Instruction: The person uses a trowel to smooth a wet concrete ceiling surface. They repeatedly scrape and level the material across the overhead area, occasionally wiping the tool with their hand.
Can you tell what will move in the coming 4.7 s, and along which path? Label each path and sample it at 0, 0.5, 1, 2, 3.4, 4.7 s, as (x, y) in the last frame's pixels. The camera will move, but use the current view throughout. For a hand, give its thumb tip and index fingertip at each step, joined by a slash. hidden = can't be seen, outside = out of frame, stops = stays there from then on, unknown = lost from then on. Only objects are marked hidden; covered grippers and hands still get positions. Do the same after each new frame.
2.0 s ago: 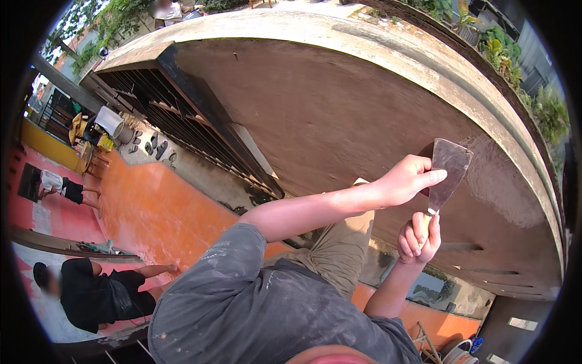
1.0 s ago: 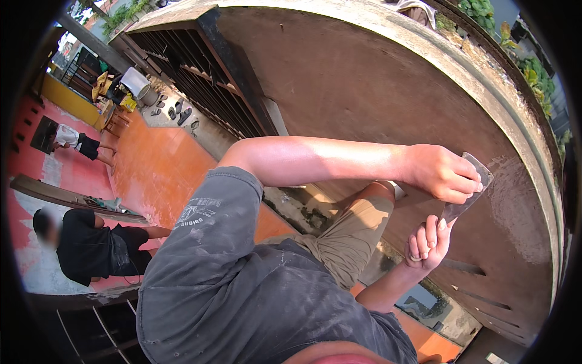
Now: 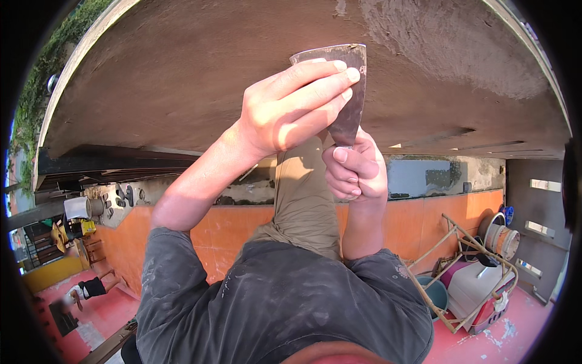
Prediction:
metal putty knife with wooden handle: (346, 118) (341, 119) (342, 116) (337, 119) (337, 97) (342, 68)
left hand: (328, 99)/(336, 93) (324, 102)/(335, 93) (325, 99)/(338, 89) (324, 93)/(337, 84) (319, 66)/(329, 56) (314, 33)/(332, 19)
right hand: (336, 149)/(317, 121) (333, 147)/(314, 123) (335, 143)/(316, 120) (343, 133)/(318, 107) (335, 117)/(310, 90) (341, 93)/(320, 61)

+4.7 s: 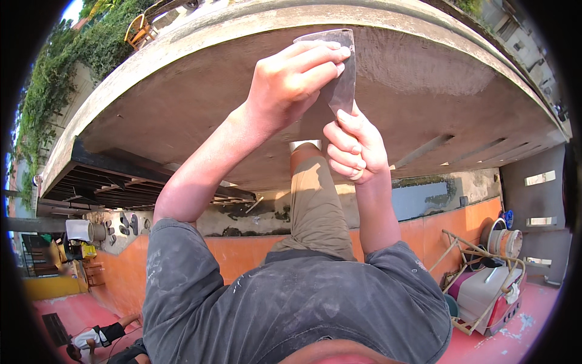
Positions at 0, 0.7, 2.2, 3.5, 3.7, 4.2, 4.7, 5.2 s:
metal putty knife with wooden handle: (342, 93) (322, 125) (355, 144) (344, 114) (342, 114) (341, 114) (338, 104) (338, 85)
left hand: (325, 73)/(336, 65) (310, 124)/(311, 113) (336, 140)/(346, 129) (327, 98)/(339, 94) (330, 103)/(339, 94) (326, 98)/(335, 92) (326, 86)/(333, 80) (325, 67)/(333, 60)
right hand: (342, 108)/(329, 90) (333, 143)/(316, 123) (356, 168)/(341, 143) (344, 128)/(334, 124) (344, 129)/(334, 124) (341, 128)/(330, 121) (340, 121)/(322, 105) (341, 107)/(324, 86)

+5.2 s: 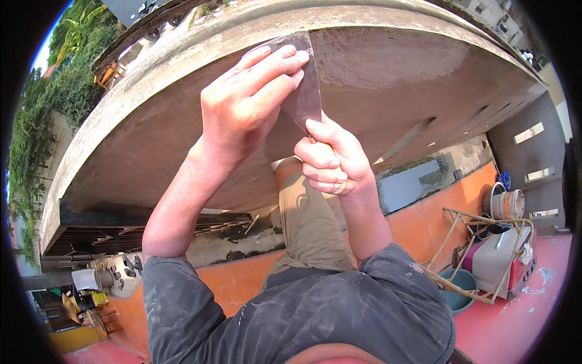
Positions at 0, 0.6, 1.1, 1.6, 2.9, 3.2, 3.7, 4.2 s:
metal putty knife with wooden handle: (306, 102) (320, 134) (317, 134) (317, 123) (351, 180) (387, 203) (388, 179) (364, 116)
left hand: (288, 86)/(294, 77) (302, 121)/(309, 114) (299, 119)/(308, 115) (293, 106)/(305, 102) (328, 185)/(305, 160) (378, 180)/(373, 166) (353, 175)/(353, 162) (349, 93)/(373, 118)
right hand: (313, 124)/(291, 105) (321, 148)/(304, 132) (319, 145)/(306, 133) (320, 134)/(308, 122) (365, 196)/(347, 186) (395, 217)/(376, 211) (398, 192)/(381, 189) (368, 139)/(368, 144)

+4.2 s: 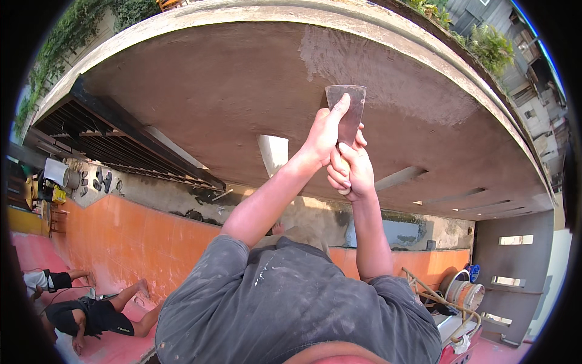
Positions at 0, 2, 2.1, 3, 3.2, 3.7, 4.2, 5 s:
metal putty knife with wooden handle: (350, 123) (344, 129) (343, 126) (388, 146) (392, 162) (364, 146) (296, 95) (295, 92)
left hand: (344, 97)/(358, 129) (332, 88)/(354, 119) (331, 89)/(353, 120) (364, 188)/(374, 161) (369, 200)/(381, 177) (361, 191)/(362, 167) (319, 157)/(315, 126) (306, 153)/(308, 125)
right hand: (344, 144)/(343, 149) (332, 151)/(343, 155) (331, 152)/(341, 157) (372, 161)/(377, 152) (379, 175)/(415, 157) (356, 163)/(377, 133) (292, 113)/(290, 78) (287, 106)/(286, 71)

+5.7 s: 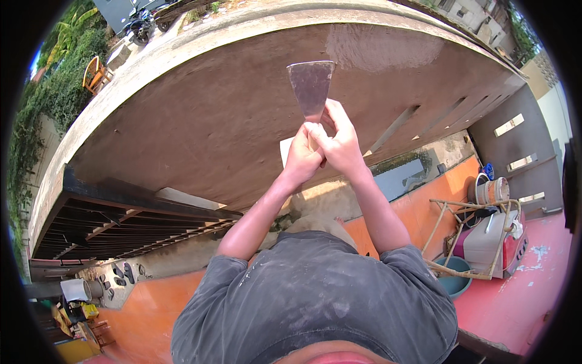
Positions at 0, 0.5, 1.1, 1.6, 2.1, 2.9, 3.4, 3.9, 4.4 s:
metal putty knife with wooden handle: (312, 102) (365, 102) (371, 98) (365, 102) (361, 98) (359, 98) (357, 101) (339, 97) (360, 140)
left hand: (330, 143)/(324, 135) (358, 115)/(358, 103) (353, 78)/(367, 93) (345, 81)/(358, 95) (337, 75)/(353, 91) (340, 71)/(354, 89) (338, 77)/(349, 94) (315, 76)/(333, 91) (355, 132)/(356, 132)
right hand: (310, 126)/(317, 100) (368, 116)/(356, 111) (377, 113)/(382, 130) (369, 122)/(378, 132) (365, 120)/(376, 131) (360, 120)/(368, 133) (358, 124)/(369, 135) (346, 112)/(355, 123) (370, 158)/(365, 157)

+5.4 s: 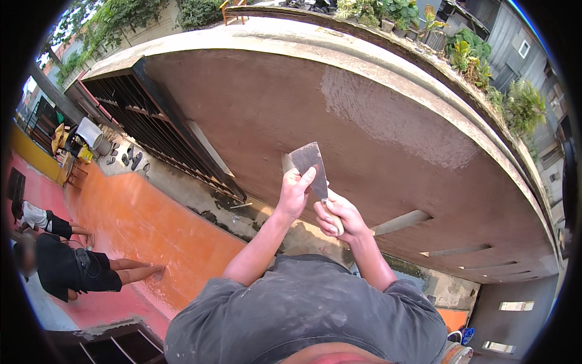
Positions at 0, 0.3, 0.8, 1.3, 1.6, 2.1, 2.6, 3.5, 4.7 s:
metal putty knife with wooden handle: (317, 182) (351, 154) (349, 146) (334, 139) (334, 141) (333, 144) (327, 149) (317, 133) (316, 136)
left hand: (312, 168)/(318, 168) (330, 152)/(318, 135) (341, 133)/(351, 125) (329, 125)/(335, 119) (329, 127)/(336, 123) (327, 131)/(335, 125) (319, 137)/(328, 132) (308, 121)/(316, 119) (306, 123)/(316, 118)
right hand: (329, 199)/(314, 185) (363, 168)/(346, 158) (352, 162)/(340, 150) (333, 155)/(321, 146) (332, 157)/(321, 146) (329, 160)/(320, 151) (322, 164)/(315, 157) (314, 150)/(308, 145) (313, 152)/(302, 143)

